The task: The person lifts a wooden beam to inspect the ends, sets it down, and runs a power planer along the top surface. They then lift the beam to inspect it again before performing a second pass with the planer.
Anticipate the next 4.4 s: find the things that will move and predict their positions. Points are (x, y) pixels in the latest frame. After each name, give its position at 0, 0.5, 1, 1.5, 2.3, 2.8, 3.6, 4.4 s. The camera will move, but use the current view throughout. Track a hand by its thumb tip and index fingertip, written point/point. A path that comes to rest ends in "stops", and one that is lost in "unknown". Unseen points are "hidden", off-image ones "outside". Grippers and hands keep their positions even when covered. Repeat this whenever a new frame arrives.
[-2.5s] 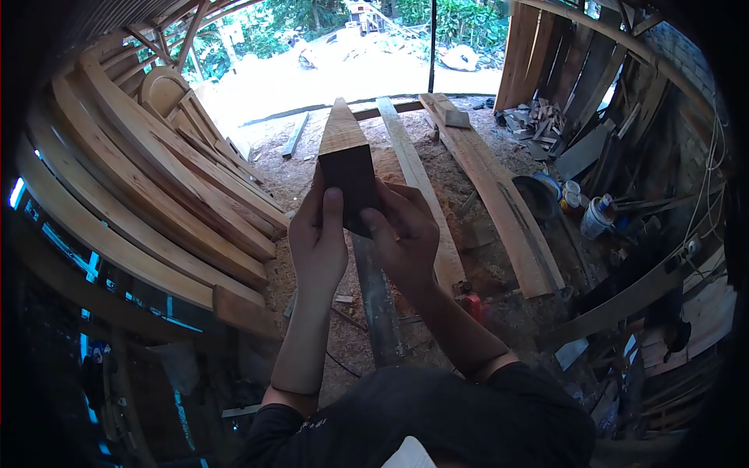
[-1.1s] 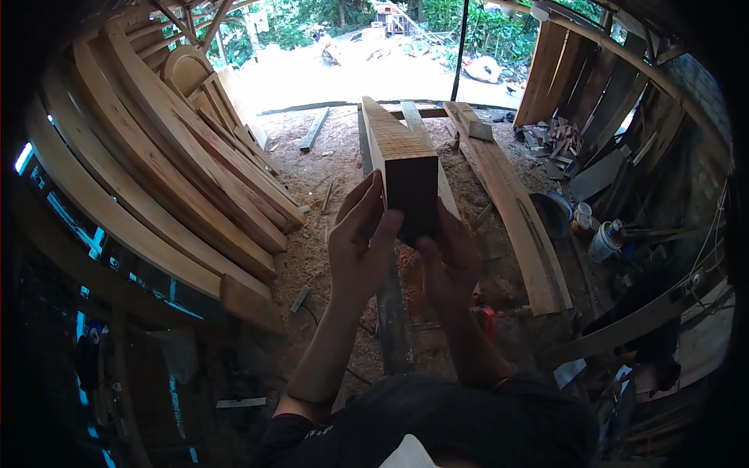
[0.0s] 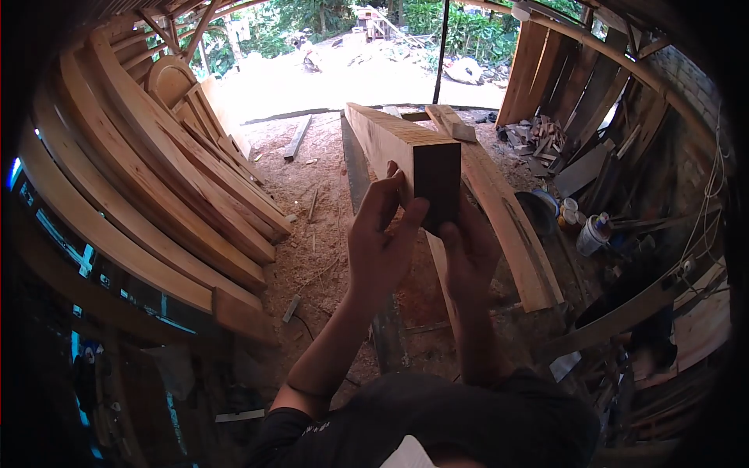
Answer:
long wooden beam with reddish grain: (394, 135) (409, 135) (414, 143) (413, 151) (392, 216) (383, 265) (384, 300) (388, 295)
left hand: (420, 205)/(404, 180) (426, 207)/(414, 186) (422, 214)/(412, 195) (413, 223)/(407, 206) (398, 329)/(392, 311) (392, 374)/(392, 359) (390, 378)/(391, 369) (400, 371)/(392, 362)
right hand: (443, 225)/(458, 187) (449, 230)/(465, 194) (444, 243)/(464, 206) (437, 253)/(451, 209) (426, 324)/(429, 298) (413, 366)/(412, 346) (408, 374)/(405, 361) (472, 333)/(484, 319)

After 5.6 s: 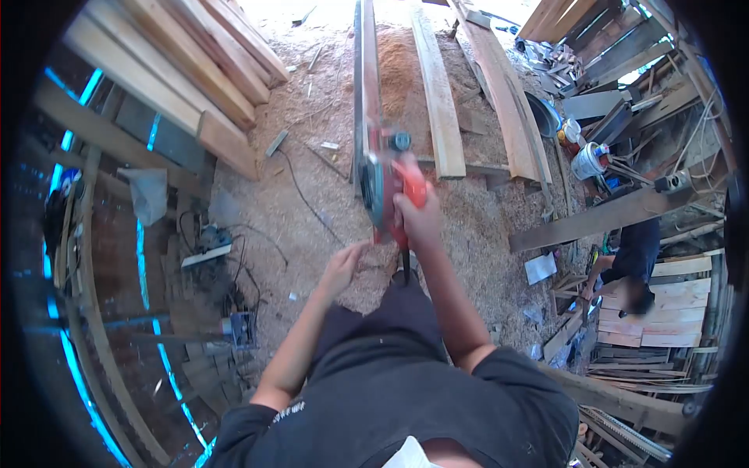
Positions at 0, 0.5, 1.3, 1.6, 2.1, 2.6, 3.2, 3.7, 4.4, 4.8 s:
red electric planer: (392, 187) (261, 101) outside (346, 15) (338, 11) (337, 0) outside outside stops
black power cord: (334, 234) (309, 269) (297, 130) (279, 98) (286, 53) (285, 9) outside outside outside outside
left hand: (358, 249)/(369, 246) (317, 292)/(323, 272) (241, 145)/(242, 151) (218, 91)/(218, 99) (235, 42)/(237, 43) outside outside outside outside outside
right hand: (396, 197)/(399, 190) (252, 135)/(261, 103) outside (345, 6)/(348, 5) (337, 1)/(339, 1) outside outside outside stops

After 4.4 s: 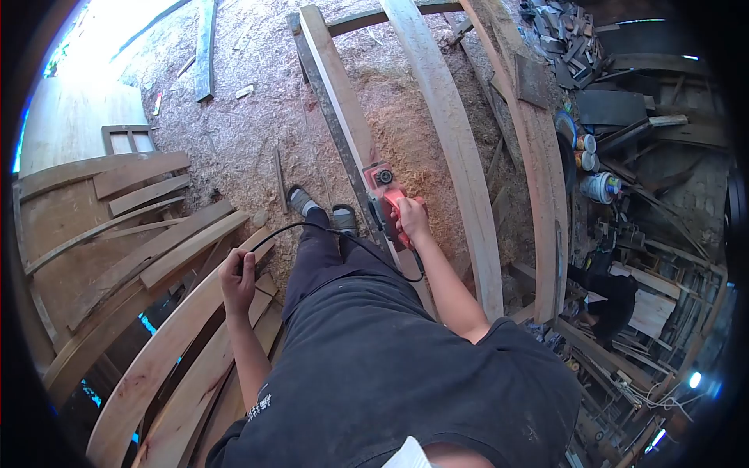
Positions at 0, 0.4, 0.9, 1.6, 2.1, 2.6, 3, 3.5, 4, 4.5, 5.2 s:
red electric planer: (390, 208) (379, 186) (381, 183) (377, 178) (361, 129) (338, 71) (319, 30) outside (328, 43) (370, 167) (371, 172)
black power cord: (334, 230) (313, 206) (303, 192) (296, 172) (301, 121) (285, 62) (266, 32) (244, 15) (247, 72) (283, 168) (284, 175)
left hand: (250, 252)/(250, 262) (228, 216)/(228, 226) (231, 198)/(228, 207) (231, 177)/(227, 185) (234, 127)/(230, 136) (222, 73)/(219, 82) (209, 53)/(207, 62) (188, 60)/(188, 69) (179, 101)/(176, 111) (217, 181)/(212, 188) (224, 185)/(218, 190)
right hand: (400, 199)/(394, 210) (389, 176)/(383, 192) (397, 178)/(388, 192) (392, 177)/(384, 191) (375, 128)/(370, 143) (351, 69)/(347, 85) (328, 23)/(325, 38) outside (344, 27)/(339, 44) (390, 156)/(383, 173) (390, 167)/(384, 183)

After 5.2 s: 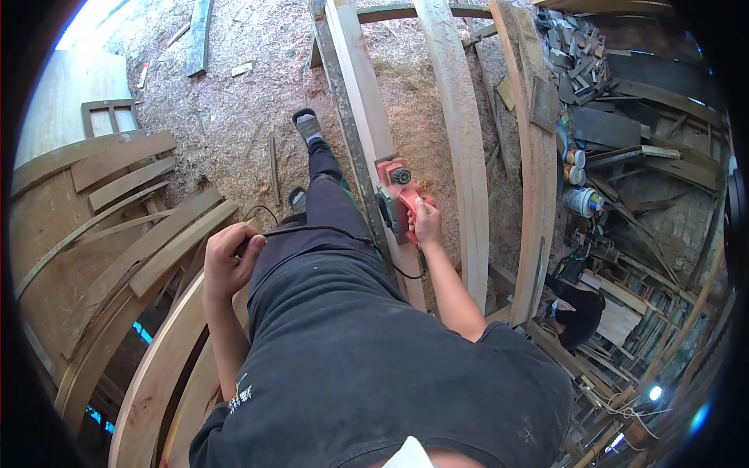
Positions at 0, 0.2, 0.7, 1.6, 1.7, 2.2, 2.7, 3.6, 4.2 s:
red electric planer: (398, 200) (397, 190) (385, 139) (355, 10) outside outside outside (416, 230) (444, 310)
black power cord: (337, 229) (332, 218) (316, 136) outside outside outside (247, 2) (297, 313) (384, 372)
left hand: (262, 237)/(254, 241) (253, 226)/(246, 231) (231, 137)/(223, 146) outside outside outside/(190, 0) (158, 47)/(154, 59) (207, 333)/(206, 333) (314, 401)/(312, 400)
right hand: (419, 198)/(410, 213) (416, 186)/(407, 202) (405, 137)/(396, 155) (371, 8)/(365, 22) outside/(361, 11) outside outside (448, 212)/(429, 222) (464, 298)/(451, 305)

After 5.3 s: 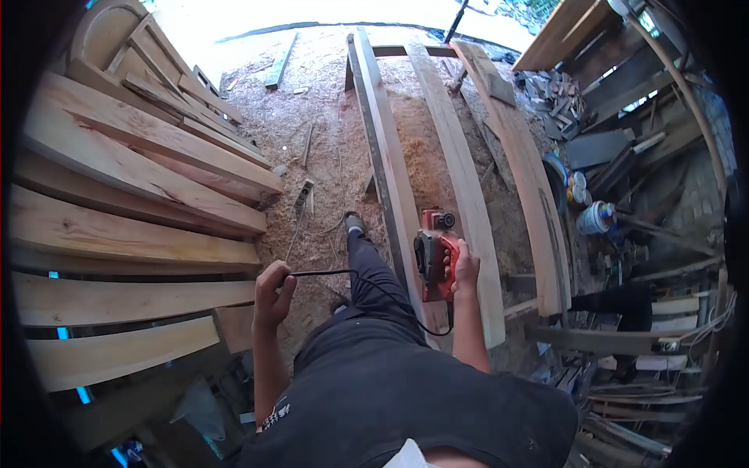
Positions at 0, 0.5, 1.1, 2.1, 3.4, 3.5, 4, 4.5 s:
long wooden beam with reddish grain: (396, 175) (396, 175) (396, 175) (396, 175) (433, 318) (435, 318) (440, 321) (499, 372)
red electric planer: (438, 255) (461, 342) (485, 410) (502, 352) (501, 338) stops
black power cord: (351, 271) (381, 374) (425, 455) (460, 400) (423, 391) stops
left hand: (295, 276)/(287, 282) (312, 367)/(307, 377) (358, 466)/outside (410, 421)/(404, 424) (435, 397)/(433, 383) (434, 397)/(432, 382) (438, 405)/(440, 394) (479, 433)/(480, 426)
right hand: (463, 240)/(449, 252) (482, 336)/(469, 344) (507, 405)/(495, 413) (514, 346)/(506, 355) (449, 392)/(449, 375) (447, 394)/(448, 379) (450, 402)/(453, 389) (490, 429)/(499, 419)

